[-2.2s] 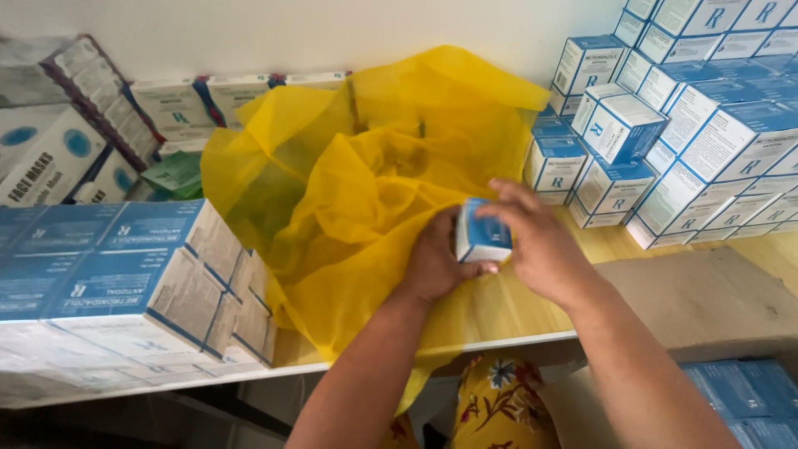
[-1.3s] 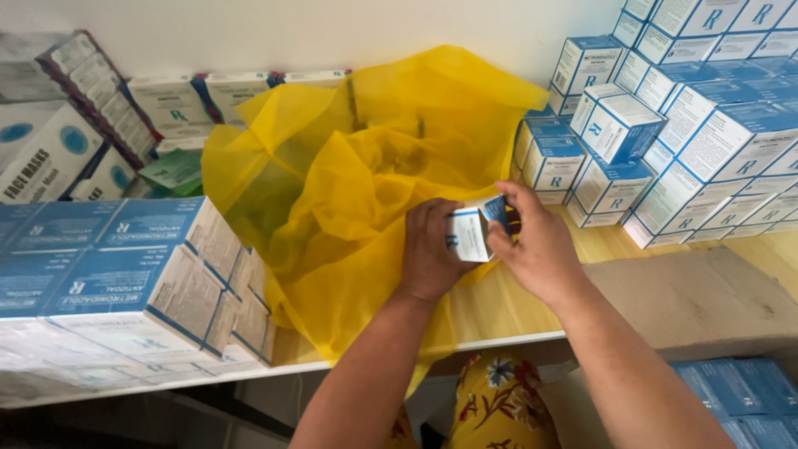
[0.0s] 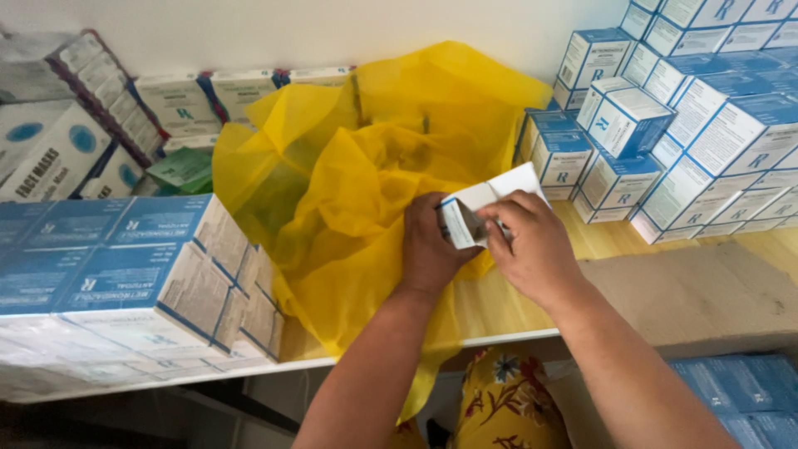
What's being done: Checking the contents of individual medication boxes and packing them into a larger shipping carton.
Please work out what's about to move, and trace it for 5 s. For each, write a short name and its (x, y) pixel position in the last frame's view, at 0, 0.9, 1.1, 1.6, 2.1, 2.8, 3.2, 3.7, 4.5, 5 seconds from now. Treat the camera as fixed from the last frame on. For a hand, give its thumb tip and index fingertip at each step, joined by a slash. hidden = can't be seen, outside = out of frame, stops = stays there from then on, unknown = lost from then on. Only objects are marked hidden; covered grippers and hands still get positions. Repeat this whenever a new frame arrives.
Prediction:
blue and white medication box: (466, 220) (463, 223) (463, 222) (464, 215) (465, 218) (471, 219) (473, 216) (729, 353) outside outside
clear plastic medicine bottle: hidden (504, 204) (503, 204) (477, 210) hidden hidden hidden hidden hidden hidden
left hand: (479, 241)/(444, 198) (487, 235)/(449, 198) (487, 236)/(449, 198) (488, 236)/(444, 194) (485, 235)/(445, 196) (484, 240)/(452, 200) (483, 233)/(451, 198) (443, 253)/(429, 216) outside outside
right hand: (486, 227)/(487, 221) (529, 191)/(544, 177) (529, 192)/(541, 179) (492, 211)/(513, 200) (489, 225)/(479, 195) (473, 233)/(482, 207) (461, 239)/(486, 186) (727, 347)/(726, 279) outside (759, 427)/(779, 397)

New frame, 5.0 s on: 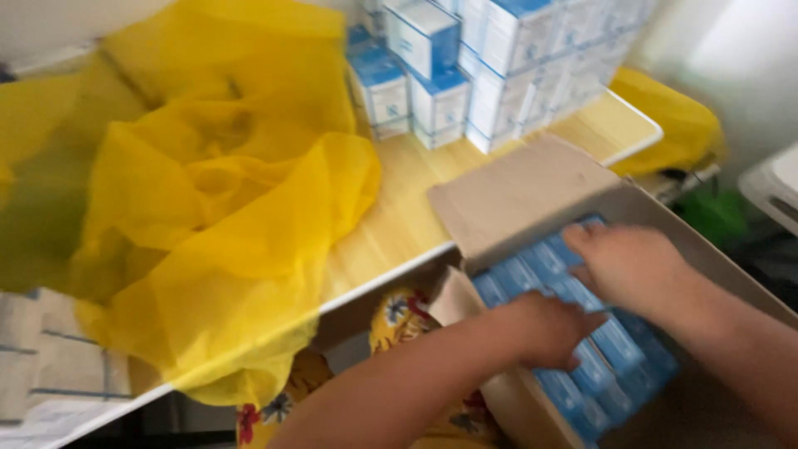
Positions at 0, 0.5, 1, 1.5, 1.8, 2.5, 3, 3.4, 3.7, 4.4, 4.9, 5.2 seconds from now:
blue and white medication box: (382, 97) (382, 97) (351, 131) (310, 153) (309, 160) (298, 160) (315, 173) (324, 173) (305, 171) (301, 163) (318, 173) (302, 165)
clear plastic medicine bottle: hidden hidden hidden hidden hidden (300, 154) (320, 161) (318, 156) (316, 152) (308, 140) stops
left hand: (560, 367)/(588, 323) (344, 168)/(331, 142) (336, 188)/(318, 151) (325, 175)/(270, 134) (319, 175)/(276, 135) (316, 179)/(261, 135) (328, 191)/(286, 145) (325, 190)/(290, 143) (320, 185)/(272, 140) (317, 176)/(266, 137) (325, 188)/(291, 146) (322, 180)/(267, 137)
right hand: (574, 277)/(582, 247) (367, 128)/(357, 85) (351, 134)/(338, 103) (309, 168)/(318, 124) (304, 174)/(304, 130) (331, 173)/(326, 173) (321, 181)/(292, 131) (342, 186)/(325, 161) (324, 168)/(313, 127) (328, 150)/(320, 121) (331, 183)/(309, 161) (326, 140)/(323, 107)

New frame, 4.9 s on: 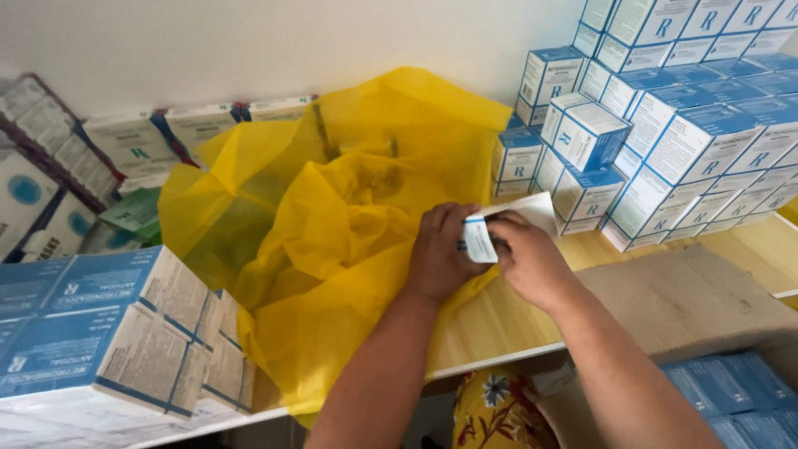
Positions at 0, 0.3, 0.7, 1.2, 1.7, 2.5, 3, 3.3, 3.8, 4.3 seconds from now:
blue and white medication box: (481, 236) (470, 226) (466, 226) (469, 227) (469, 215) (471, 224) (476, 229) (484, 226) (676, 276) outside
clear plastic medicine bottle: (501, 210) (499, 210) (500, 211) (492, 214) (478, 212) hidden hidden hidden hidden hidden
left hand: (488, 252)/(475, 209) (490, 245)/(458, 198) (489, 241)/(455, 200) (489, 238)/(457, 202) (486, 235)/(450, 199) (492, 246)/(457, 204) (489, 250)/(464, 209) (481, 237)/(471, 207) (506, 279)/(510, 208) outside
right hand: (495, 248)/(481, 224) (512, 211)/(519, 182) (518, 207)/(521, 191) (499, 216)/(492, 199) (522, 214)/(526, 176) (494, 224)/(495, 208) (489, 225)/(491, 213) (468, 241)/(488, 221) (670, 281)/(684, 213) outside

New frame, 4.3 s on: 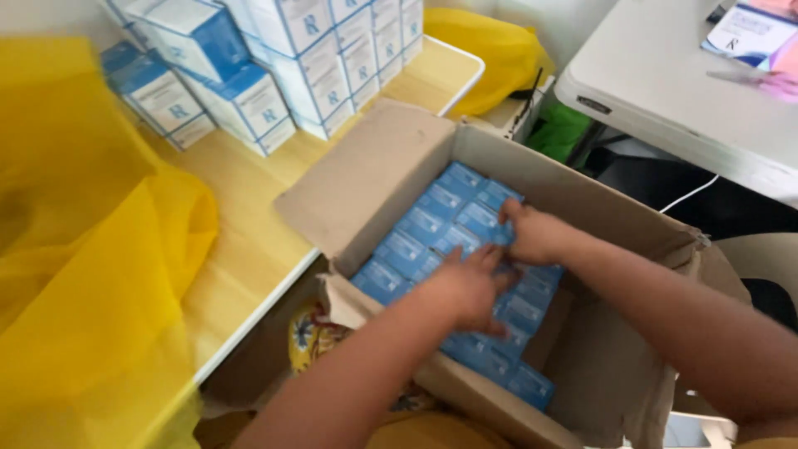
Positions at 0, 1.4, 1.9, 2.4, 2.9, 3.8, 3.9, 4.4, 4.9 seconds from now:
blue and white medication box: (199, 37) (199, 37) (143, 43) (81, 213) (118, 213) (93, 223) (91, 226) (91, 225) (141, 225)
left hand: (497, 333)/(503, 278) (124, 192)/(116, 190) (93, 239)/(82, 229) (87, 213)/outside (93, 225)/(14, 219) (103, 223)/(27, 222) (100, 223)/(21, 224) (102, 225)/(12, 220) (114, 230)/(67, 214)
right hand: (508, 262)/(508, 226) (171, 205)/(166, 175) (131, 94)/(112, 51) (95, 227)/(61, 153) (132, 235)/(117, 185) (119, 244)/(81, 236) (118, 228)/(69, 216) (109, 228)/(89, 224) (154, 227)/(119, 206)

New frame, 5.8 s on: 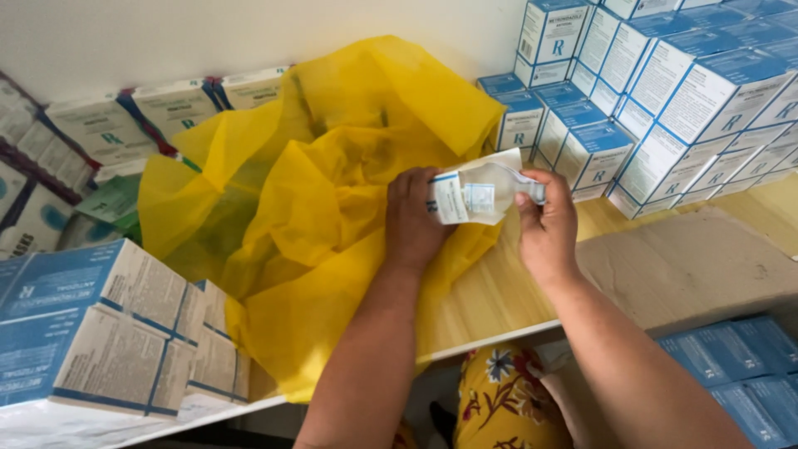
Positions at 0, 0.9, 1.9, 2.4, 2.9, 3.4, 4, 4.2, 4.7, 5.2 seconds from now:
blue and white medication box: (451, 198) (457, 201) (455, 197) (464, 202) (454, 199) (452, 196) (452, 195) (454, 194) (457, 203) (680, 291)
left hand: (457, 208)/(436, 172) (461, 208)/(443, 174) (471, 216)/(431, 173) (485, 218)/(452, 175) (473, 221)/(444, 174) (463, 213)/(441, 173) (461, 210)/(440, 169) (455, 206)/(438, 169) (460, 216)/(441, 179) (450, 182)/(493, 192)
right hand: (518, 192)/(524, 175) (492, 213)/(501, 167) (490, 207)/(509, 162) (492, 212)/(484, 176) (470, 226)/(473, 173) (451, 240)/(452, 188) (450, 242)/(460, 183) (452, 243)/(459, 184) (452, 235)/(461, 189) (647, 306)/(642, 235)

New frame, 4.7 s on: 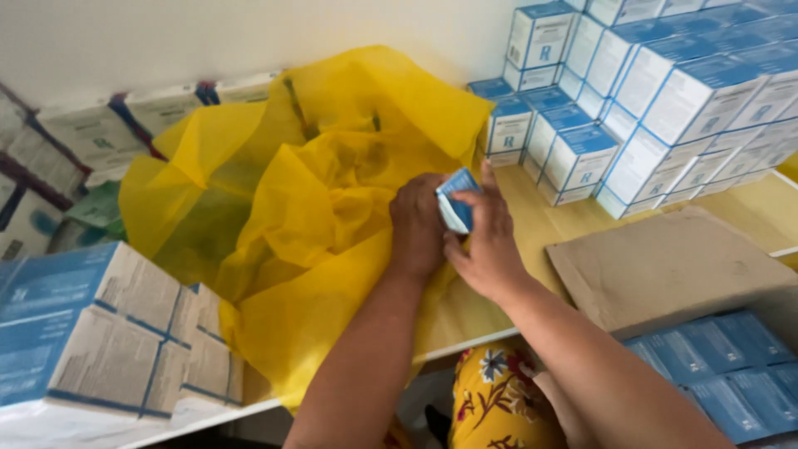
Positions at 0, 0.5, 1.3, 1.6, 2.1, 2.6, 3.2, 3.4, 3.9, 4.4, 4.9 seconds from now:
blue and white medication box: (458, 202) (672, 291) outside outside outside outside outside hidden hidden hidden hidden
blue and white medication box: (579, 163) (579, 163) (579, 163) (579, 163) (579, 163) (579, 163) (579, 163) (579, 163) (591, 158) (472, 197) (466, 213)
left hand: (460, 216)/(442, 179) (451, 182)/(492, 193) outside outside outside outside (682, 347)/(699, 326) (623, 248)/(630, 233) (485, 219)/(485, 219) (485, 237)/(453, 175) (471, 241)/(448, 182)
right hand: (452, 234)/(462, 189) (640, 306)/(636, 237) outside/(794, 431) outside/(791, 430) outside outside outside (658, 315)/(645, 288) (556, 179)/(591, 137) (478, 230)/(485, 173) (459, 239)/(474, 177)

